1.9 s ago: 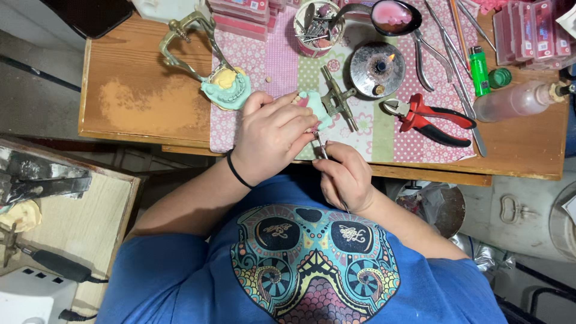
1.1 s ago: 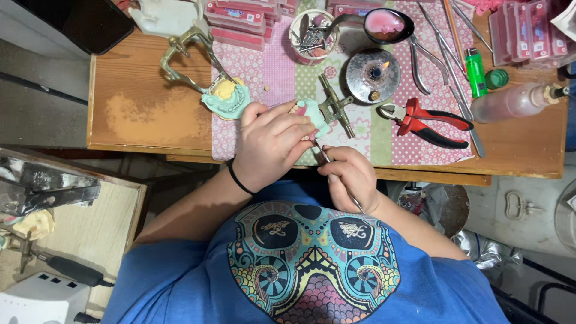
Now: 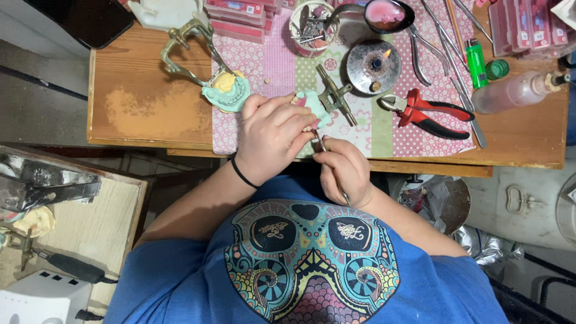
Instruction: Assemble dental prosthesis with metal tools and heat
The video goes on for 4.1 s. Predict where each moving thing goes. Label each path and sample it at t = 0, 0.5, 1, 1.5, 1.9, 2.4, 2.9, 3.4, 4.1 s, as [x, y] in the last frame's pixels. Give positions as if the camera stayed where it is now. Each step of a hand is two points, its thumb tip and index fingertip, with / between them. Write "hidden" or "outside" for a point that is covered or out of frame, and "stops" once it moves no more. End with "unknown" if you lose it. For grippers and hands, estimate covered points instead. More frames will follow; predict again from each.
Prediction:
slim metal wax carver: [328, 160] [321, 147] [330, 155] [336, 159] [333, 158] [322, 146] [328, 139] [378, 160] [411, 129]
left hand: [318, 129]/[315, 120] [319, 129]/[315, 121] [319, 129]/[313, 121] [315, 127]/[312, 121] [318, 129]/[312, 121] [317, 129]/[313, 120] [317, 133]/[306, 115] stops
right hand: [325, 161]/[317, 156] [321, 160]/[312, 154] [328, 155]/[317, 153] [335, 162]/[323, 154] [332, 159]/[320, 152] [323, 160]/[313, 152] [326, 155]/[315, 146] [358, 141]/[354, 128] [388, 99]/[399, 104]

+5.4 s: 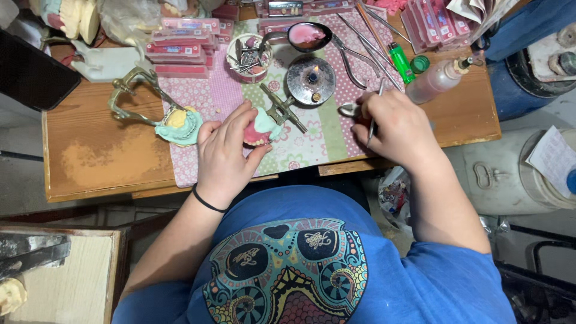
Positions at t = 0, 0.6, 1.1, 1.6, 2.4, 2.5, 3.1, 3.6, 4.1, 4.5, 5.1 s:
pink wax denture on green cast with metal hinge: [263, 126] [262, 127] [260, 127] [256, 127] [258, 125] [259, 125] [261, 128] [230, 129] [227, 119] stops
slim metal wax carver: [375, 112] [388, 97] hidden hidden [359, 103] stops
translucent squeeze bottle torch: [436, 81] [436, 81] [436, 81] [436, 81] [436, 81] [436, 81] [440, 75] [310, 145] [279, 146] [277, 145] [292, 135]
red and black cutting pliers: [353, 111] [420, 102] [399, 99] stops
left hand: [269, 148]/[254, 112] [269, 149]/[255, 112] [267, 148]/[252, 111] [265, 147]/[245, 110] [270, 142]/[248, 110] [271, 145]/[248, 109] [272, 151]/[250, 108] [260, 157]/[217, 108] [259, 148]/[217, 97] [257, 148]/[220, 95] [257, 145]/[224, 95]
right hand: [355, 130]/[369, 117] [377, 122]/[370, 106] [355, 104]/[356, 102] [312, 110]/[340, 109] [379, 49]/[381, 44] [367, 57]/[381, 60] [414, 80]/[451, 69] [289, 168]/[312, 125] [264, 167]/[279, 128] [262, 170]/[273, 128] [278, 159]/[293, 117]

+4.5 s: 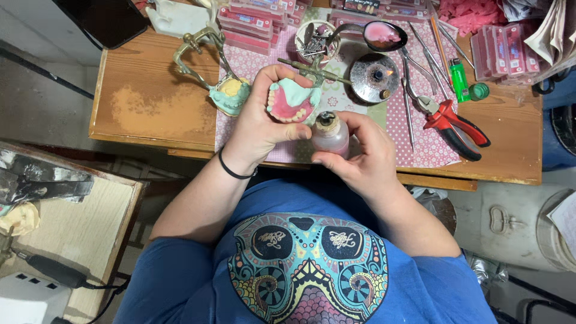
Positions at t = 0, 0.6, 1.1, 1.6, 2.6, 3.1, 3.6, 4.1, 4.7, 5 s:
pink wax denture on green cast with metal hinge: [292, 98] [293, 98] [300, 99] [302, 103] [301, 119] [298, 119] [298, 118] [305, 114] [306, 117] [302, 119]
translucent squeeze bottle torch: [330, 135] [349, 129] [538, 105] [511, 103] [503, 104] stops
red and black cutting pliers: [447, 121] [447, 121] [447, 121] [447, 121] [447, 121] [449, 135] [441, 123] [490, 104] [433, 74] [437, 84]
flat steel wax knife: hidden hidden hidden hidden hidden hidden hidden [468, 125] [460, 137] [457, 142]
left hand: [314, 132]/[289, 73] [313, 130]/[292, 74] [310, 128]/[297, 78] [309, 131]/[298, 80] [309, 148]/[296, 97] [305, 146]/[293, 97] [307, 146]/[294, 98] [311, 141]/[302, 95] [311, 144]/[303, 98] [310, 149]/[298, 99]
right hand: [310, 156]/[333, 117] [328, 149]/[354, 112] [512, 109]/[550, 101] [487, 110]/[532, 90] [408, 114]/[419, 91] [425, 133]/[441, 102] [430, 117]/[452, 113] [482, 102]/[503, 97] [415, 68]/[448, 68] [451, 134]/[460, 131]

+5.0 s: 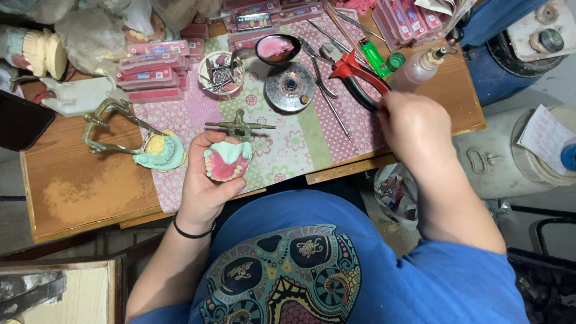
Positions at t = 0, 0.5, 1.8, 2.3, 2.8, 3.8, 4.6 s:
flat steel wax knife: [388, 122] [391, 127] [261, 164] [261, 159] [261, 153] [266, 154] [262, 149]
left hand: [246, 183]/[218, 139] [246, 179]/[216, 136] [244, 181]/[207, 142] [245, 175]/[209, 139] [246, 171]/[211, 139] [253, 172]/[219, 146] [250, 174]/[210, 155]
right hand: [381, 116]/[387, 110] [400, 140]/[402, 126] [262, 167]/[262, 167] [259, 164]/[259, 163] [262, 159]/[257, 157] stops

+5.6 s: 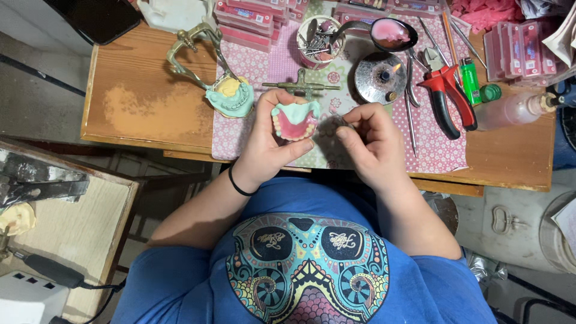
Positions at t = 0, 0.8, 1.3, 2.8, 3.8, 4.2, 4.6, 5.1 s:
pink wax denture on green cast with metal hinge: [295, 118] [300, 121] [321, 137] [315, 120] [271, 130] [312, 121] [310, 118] [314, 112]
flat steel wax knife: [351, 125] hidden hidden [443, 149] stops
left hand: [310, 143]/[286, 101] [317, 150]/[291, 102] [328, 162]/[326, 118] [308, 142]/[312, 118] [272, 154]/[262, 121] [306, 145]/[306, 127] [302, 138]/[306, 126] [241, 104]/[240, 99]
right hand: [340, 129]/[346, 120] [405, 142]/[400, 111] [427, 133]/[429, 128] [521, 201]/[519, 211] [386, 141]/[385, 138] [360, 124]/[364, 121] [378, 127]/[381, 125] [364, 133]/[375, 145]

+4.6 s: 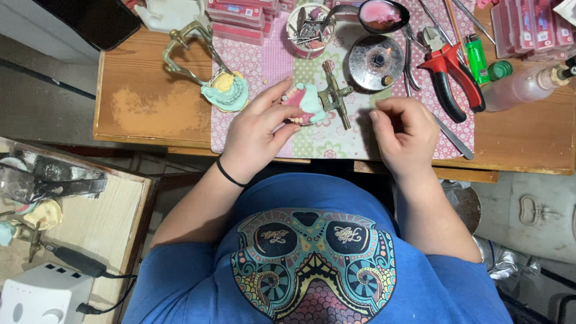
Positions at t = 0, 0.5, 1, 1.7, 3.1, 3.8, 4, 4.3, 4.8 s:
silver steel pliers: [410, 58] [410, 58] [410, 58] [415, 39] [472, 2] [360, 101] [351, 89] [351, 85] [347, 115]
short thin metal wire: hidden hidden hidden hidden hidden [320, 123] [316, 119] [317, 112] [314, 127]
left hand: [299, 125]/[301, 112] [233, 93]/[231, 87] [279, 113]/[282, 102] [283, 145]/[285, 147] [287, 146]/[286, 147] [309, 122]/[315, 117] [312, 110]/[317, 111] [312, 109]/[316, 114] [314, 126]/[307, 120]
right hand: [374, 110]/[377, 106] [361, 117]/[374, 128] [363, 118]/[372, 128] [417, 42]/[429, 36] [491, 15]/[476, 25] [327, 140]/[327, 128] [317, 124]/[321, 113] [318, 118]/[322, 114] [317, 127]/[321, 122]

